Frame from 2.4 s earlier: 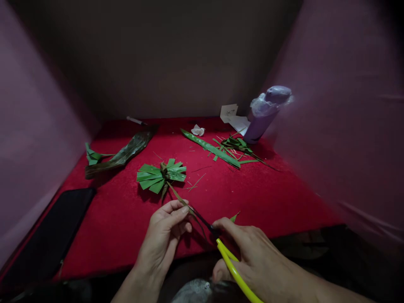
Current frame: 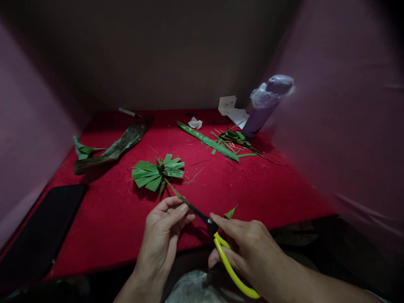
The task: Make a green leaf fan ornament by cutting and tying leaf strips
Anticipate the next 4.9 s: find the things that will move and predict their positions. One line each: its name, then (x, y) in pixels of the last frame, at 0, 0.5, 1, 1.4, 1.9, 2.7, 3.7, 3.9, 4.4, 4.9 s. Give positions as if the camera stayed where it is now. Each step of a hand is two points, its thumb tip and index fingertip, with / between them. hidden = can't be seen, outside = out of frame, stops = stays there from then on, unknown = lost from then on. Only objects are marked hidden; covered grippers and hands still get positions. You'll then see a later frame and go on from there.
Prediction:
scissors with yellow and red handles: (218, 238) (217, 238) (214, 236) (213, 235) (213, 236) (215, 236) (214, 232) (214, 231) stops
left hand: (189, 206)/(182, 201) (189, 206)/(181, 200) (189, 208)/(182, 201) (190, 207)/(183, 200) (181, 197)/(182, 199) (185, 199)/(186, 200) stops
right hand: (215, 251)/(205, 224) (214, 250)/(205, 235) (205, 271)/(201, 226) (205, 261)/(201, 237) (202, 263)/(202, 234) (206, 255)/(204, 230) (208, 256)/(203, 228) (205, 258)/(203, 223) (204, 253)/(201, 224) (209, 244)/(200, 223)

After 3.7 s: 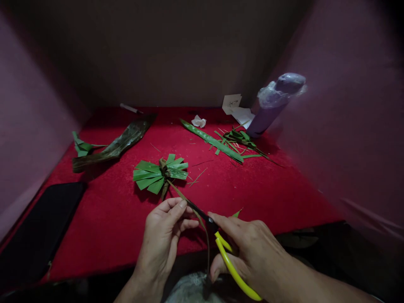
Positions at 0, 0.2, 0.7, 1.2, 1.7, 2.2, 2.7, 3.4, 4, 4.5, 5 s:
scissors with yellow and red handles: (219, 237) (218, 236) (217, 235) (217, 234) (214, 231) (211, 230) (212, 228) (210, 224) (207, 222) stops
thin brownish leaf stem strip: (191, 208) (191, 208) (191, 206) (189, 203) (187, 203) (187, 203) (185, 201) (184, 199) (183, 199) (180, 196) (183, 198)
left hand: (189, 202)/(187, 204) (189, 202)/(187, 204) (189, 202)/(188, 203) (188, 201)/(187, 204) (187, 202)/(187, 204) (187, 201)/(187, 205) (181, 194)/(183, 199) stops
right hand: (212, 263)/(207, 233) (209, 265)/(207, 227) (208, 260)/(205, 228) (213, 250)/(204, 227) (204, 266)/(203, 222) (202, 253)/(196, 225) (208, 252)/(204, 228) (200, 254)/(204, 223) (199, 251)/(200, 222) (196, 246)/(198, 223) (202, 235)/(194, 222)

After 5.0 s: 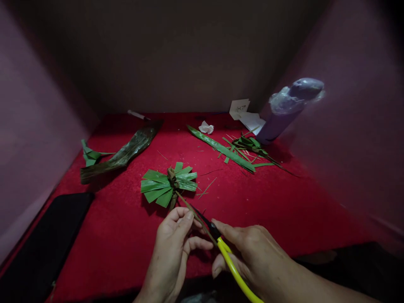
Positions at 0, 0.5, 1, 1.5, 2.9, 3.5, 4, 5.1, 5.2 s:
scissors with yellow and red handles: (222, 243) (234, 186) (258, 191) stops
thin brownish leaf stem strip: (195, 215) (207, 227) (218, 224) (247, 220) (240, 144) (245, 134) (214, 124) (207, 130) (206, 132)
green leaf fan ornament: (169, 183) (169, 183) (169, 183) (169, 183) (169, 183) (194, 187) (190, 191) (191, 187) (191, 187)
left hand: (195, 211)/(196, 218) (198, 211)/(198, 217) (205, 217)/(205, 222) (249, 224)/(259, 226) (237, 164)/(228, 163) (201, 175)/(205, 175) (200, 164)/(200, 168) (214, 135)/(206, 130) (212, 137)/(203, 131)
right hand: (217, 258)/(207, 241) (238, 189)/(232, 178) (231, 247)/(230, 250) (255, 222)/(248, 227) (237, 157)/(236, 157) (240, 138)/(242, 143) (209, 138)/(212, 140) (210, 139)/(215, 143) (209, 141)/(215, 145)

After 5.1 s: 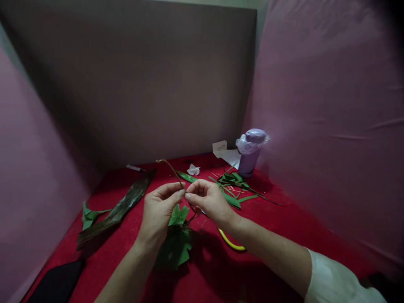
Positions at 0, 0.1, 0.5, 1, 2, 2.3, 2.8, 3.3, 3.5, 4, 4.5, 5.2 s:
thin brownish leaf stem strip: (182, 187) (182, 188) (176, 191) (178, 193) (180, 196) (180, 197) (181, 197) (178, 201) (177, 201) (184, 200) (179, 203) (184, 197)
left hand: (186, 190)/(182, 186) (186, 192)/(181, 187) (180, 192)/(174, 188) (178, 194)/(173, 191) (182, 194)/(177, 195) (178, 193)/(175, 192) (181, 194)/(178, 193) (172, 190)/(170, 190) (169, 188)/(166, 188) (162, 186)/(163, 187) (172, 189)/(167, 190) (185, 197)/(182, 197)
right hand: (184, 194)/(190, 195) (183, 195)/(190, 196) (180, 203)/(185, 202) (180, 201)/(186, 204) (180, 201)/(186, 204) (179, 202)/(186, 205) (181, 198)/(186, 203) (182, 206)/(187, 209) (181, 207)/(186, 209) (181, 199)/(188, 202) (180, 206)/(186, 209) (183, 196)/(190, 201)

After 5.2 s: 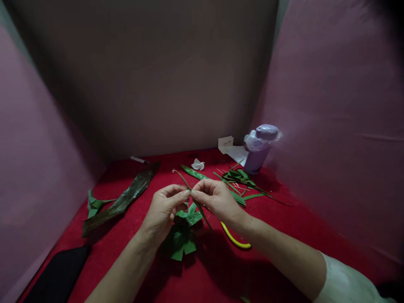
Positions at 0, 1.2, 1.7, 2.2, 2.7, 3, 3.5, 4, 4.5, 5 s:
scissors with yellow and red handles: (225, 228) (227, 222) (232, 213) (212, 203) (210, 200) (217, 214) (217, 230) (213, 227) stops
thin brownish leaf stem strip: (191, 192) (186, 192) (186, 192) (189, 195) (192, 191) (186, 189) stops
left hand: (192, 192)/(188, 192) (187, 192)/(183, 187) (187, 192)/(182, 188) (189, 191)/(183, 189) (196, 200)/(192, 193) (191, 195)/(186, 190) stops
right hand: (191, 191)/(197, 197) (237, 226)/(234, 223) (222, 219)/(222, 202) (198, 211)/(207, 189) (195, 204)/(205, 184) (203, 222)/(210, 197) (203, 246)/(207, 207) (198, 242)/(205, 202) (198, 243)/(206, 202) (200, 237)/(204, 207)

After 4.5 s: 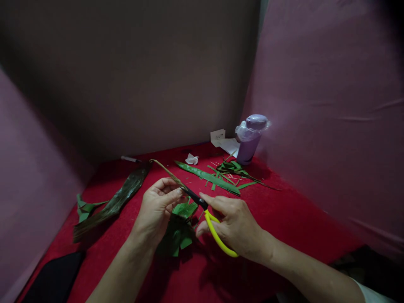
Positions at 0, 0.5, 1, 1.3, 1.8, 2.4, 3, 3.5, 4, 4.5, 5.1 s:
right hand: (195, 233)/(200, 194) (196, 227)/(199, 198) (198, 227)/(198, 205) (197, 232)/(198, 199) (194, 230)/(197, 208) (195, 228)/(197, 217) (194, 233)/(198, 211) (193, 230)/(199, 211) (194, 230)/(198, 216) (193, 235)/(199, 208) (195, 232)/(200, 219)

